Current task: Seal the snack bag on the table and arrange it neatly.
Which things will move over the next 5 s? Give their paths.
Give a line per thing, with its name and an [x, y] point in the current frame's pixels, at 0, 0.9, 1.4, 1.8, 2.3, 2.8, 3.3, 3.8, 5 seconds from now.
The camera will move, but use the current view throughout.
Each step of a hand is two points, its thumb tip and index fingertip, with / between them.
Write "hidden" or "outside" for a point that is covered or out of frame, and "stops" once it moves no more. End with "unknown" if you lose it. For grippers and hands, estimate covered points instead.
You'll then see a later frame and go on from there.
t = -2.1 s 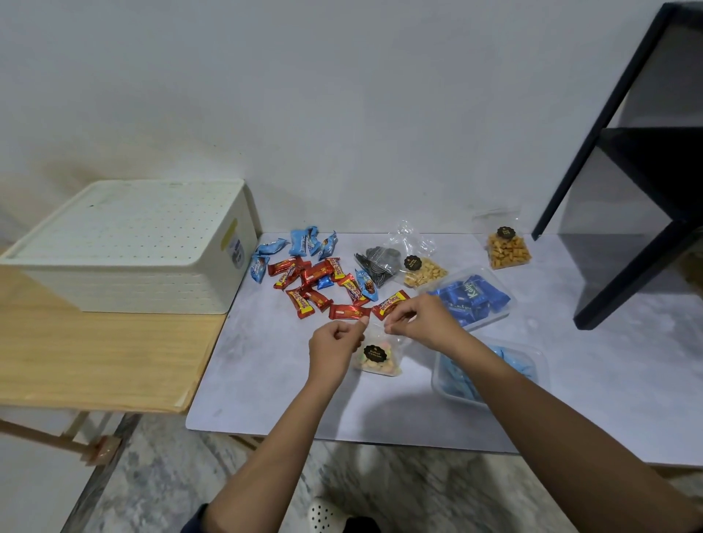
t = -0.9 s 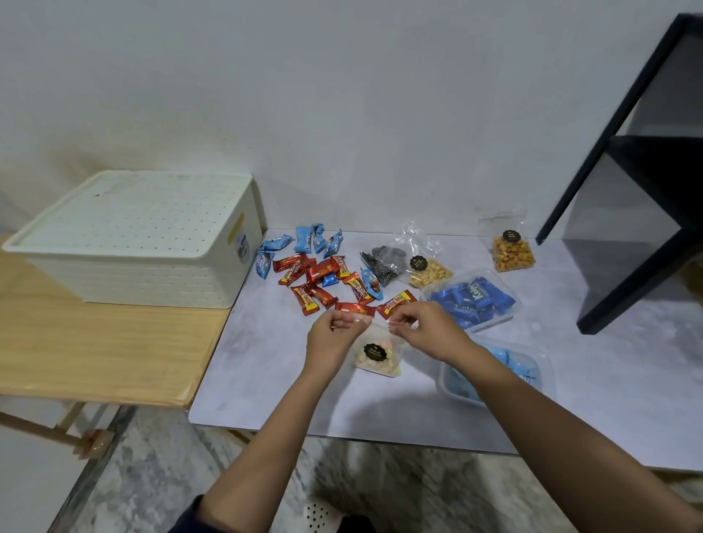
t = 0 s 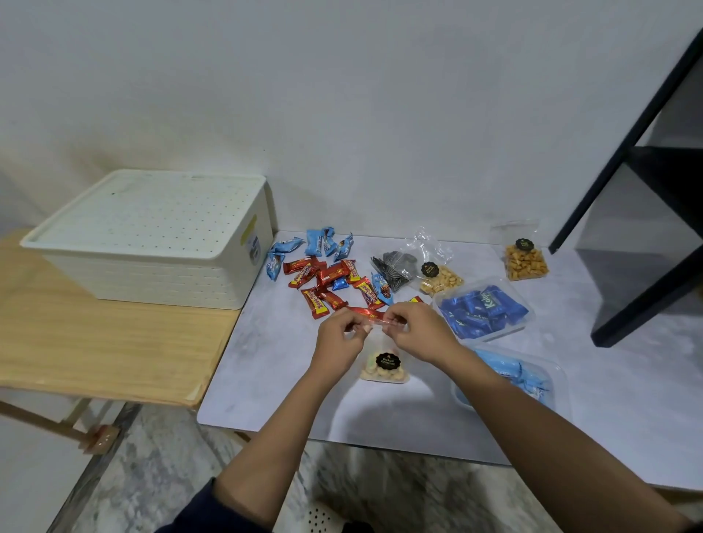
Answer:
right hand: [384, 326]/[384, 330] [380, 334]/[381, 337] [403, 324]/[404, 332] [407, 325]/[406, 328] [399, 331]/[400, 333] [392, 331]/[395, 335] [391, 331]/[392, 337] [387, 332]/[384, 334] [380, 333]/[383, 340]

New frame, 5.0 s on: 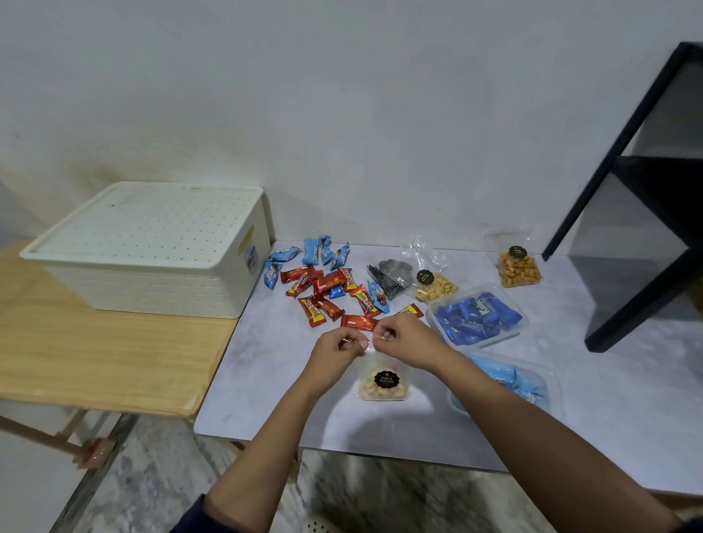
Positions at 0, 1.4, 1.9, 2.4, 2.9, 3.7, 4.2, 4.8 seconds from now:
clear bag of pastel snacks: [383, 377] [383, 373] [392, 368] [397, 363] [399, 367] [403, 365] [398, 347] [441, 246]
left hand: [363, 344]/[370, 344] [372, 343]/[374, 340] [373, 334]/[377, 336] [382, 323]/[376, 330] [385, 344]/[393, 345] [395, 343]/[401, 349] [392, 319]/[385, 305] [447, 246]/[427, 203]
right hand: [376, 341]/[379, 348] [397, 344]/[401, 343] [415, 346]/[411, 346] [410, 337]/[406, 340] [400, 351]/[404, 353] [411, 338]/[415, 346] [417, 333]/[406, 319] [474, 221]/[473, 210]

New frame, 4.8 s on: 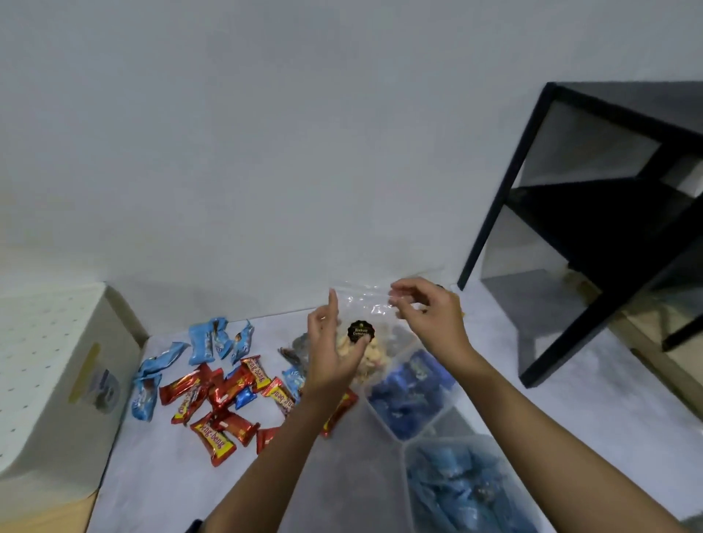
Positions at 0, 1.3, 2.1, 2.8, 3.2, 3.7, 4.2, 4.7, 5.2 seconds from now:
clear bag of pastel snacks: [362, 330] [392, 295] stops
clear bag of pale yellow snacks: [358, 349] [358, 349] [359, 345] [306, 417] [306, 457] [328, 452] [328, 455] [319, 459] [313, 461]
left hand: [369, 331]/[335, 287] [336, 300]/[330, 285] [320, 333]/[318, 321] [269, 383]/[271, 375] [269, 429]/[275, 425] [288, 418]/[294, 418] [291, 419]/[296, 418] [283, 421]/[289, 422] [276, 423]/[284, 423]
right hand: [394, 297]/[391, 287] [400, 273]/[399, 264] [339, 314]/[338, 315] [335, 378]/[334, 375] [336, 417]/[336, 415] [354, 414]/[358, 413] [345, 418]/[345, 420] [327, 419]/[328, 421] [313, 420]/[313, 421]

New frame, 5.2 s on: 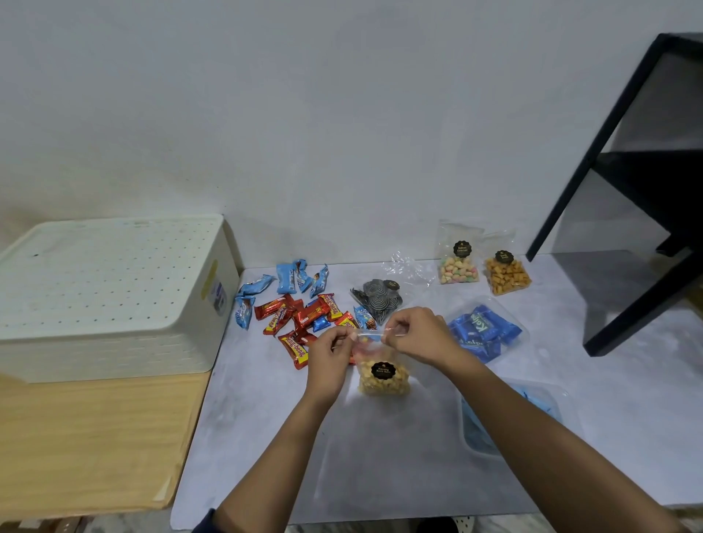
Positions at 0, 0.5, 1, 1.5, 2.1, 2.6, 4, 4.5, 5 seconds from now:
clear bag of pale yellow snacks: [382, 368] [381, 370] [385, 373] [381, 374] [373, 373] [374, 366] [373, 379] stops
left hand: [353, 334]/[360, 334] [354, 334]/[361, 336] [357, 336]/[366, 338] [353, 340]/[359, 341] [343, 339]/[348, 341] [345, 330]/[344, 322] [360, 346]/[372, 351] [365, 354]/[378, 354] [366, 345]/[375, 351]
right hand: [385, 336]/[385, 337] [380, 338]/[379, 340] [374, 339]/[375, 342] [359, 336]/[364, 339] [394, 338]/[393, 345] [400, 334]/[393, 339] [371, 359]/[378, 365] [377, 354]/[389, 366] [386, 352]/[393, 362]

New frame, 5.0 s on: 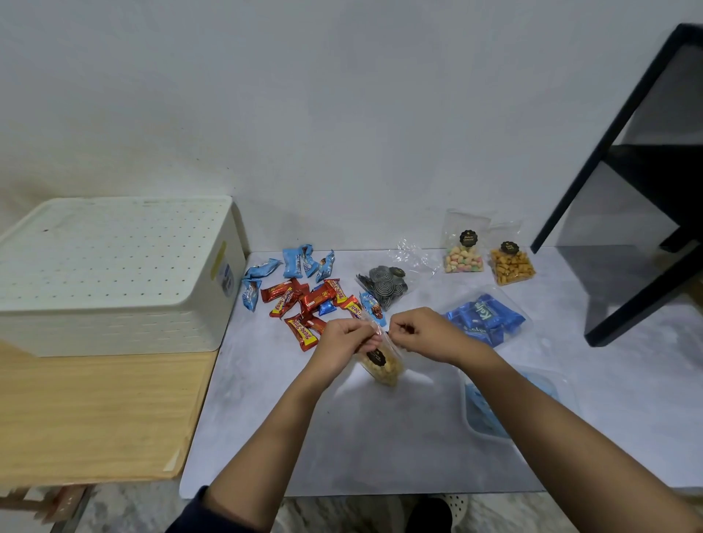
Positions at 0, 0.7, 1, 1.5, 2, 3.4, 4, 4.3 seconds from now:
clear bag of pale yellow snacks: [382, 359] [386, 362] [386, 362] [394, 366] [400, 362] [480, 259] [472, 264] [475, 264]
left hand: [373, 326]/[383, 332] [376, 332]/[387, 336] [375, 329]/[384, 336] [385, 332]/[395, 338] [401, 326]/[402, 330] [474, 253]/[466, 208] [455, 254]/[451, 225] [400, 241]/[394, 233]
right hand: [393, 334]/[400, 344] [386, 334]/[391, 341] [392, 329]/[396, 341] [405, 330]/[408, 342] [417, 349]/[403, 319] [509, 221]/[511, 214] [502, 225]/[496, 215] [459, 242]/[455, 228]

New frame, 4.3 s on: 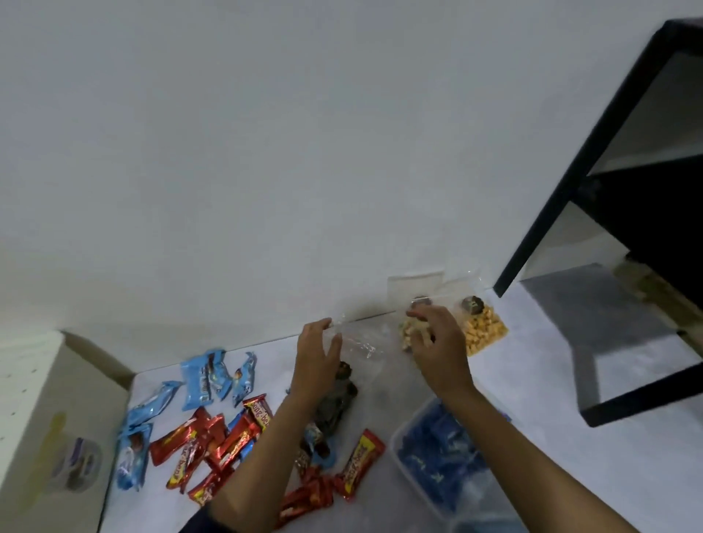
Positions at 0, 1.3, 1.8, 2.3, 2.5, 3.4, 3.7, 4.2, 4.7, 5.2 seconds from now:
clear bag of dark cookies: [339, 390] [335, 455] outside outside outside outside outside outside outside outside
left hand: [338, 333]/[330, 318] [283, 416]/[294, 405] outside outside outside outside outside outside outside outside
right hand: [415, 333]/[406, 314] [386, 399]/[399, 390] [415, 520]/outside outside outside outside outside outside outside outside

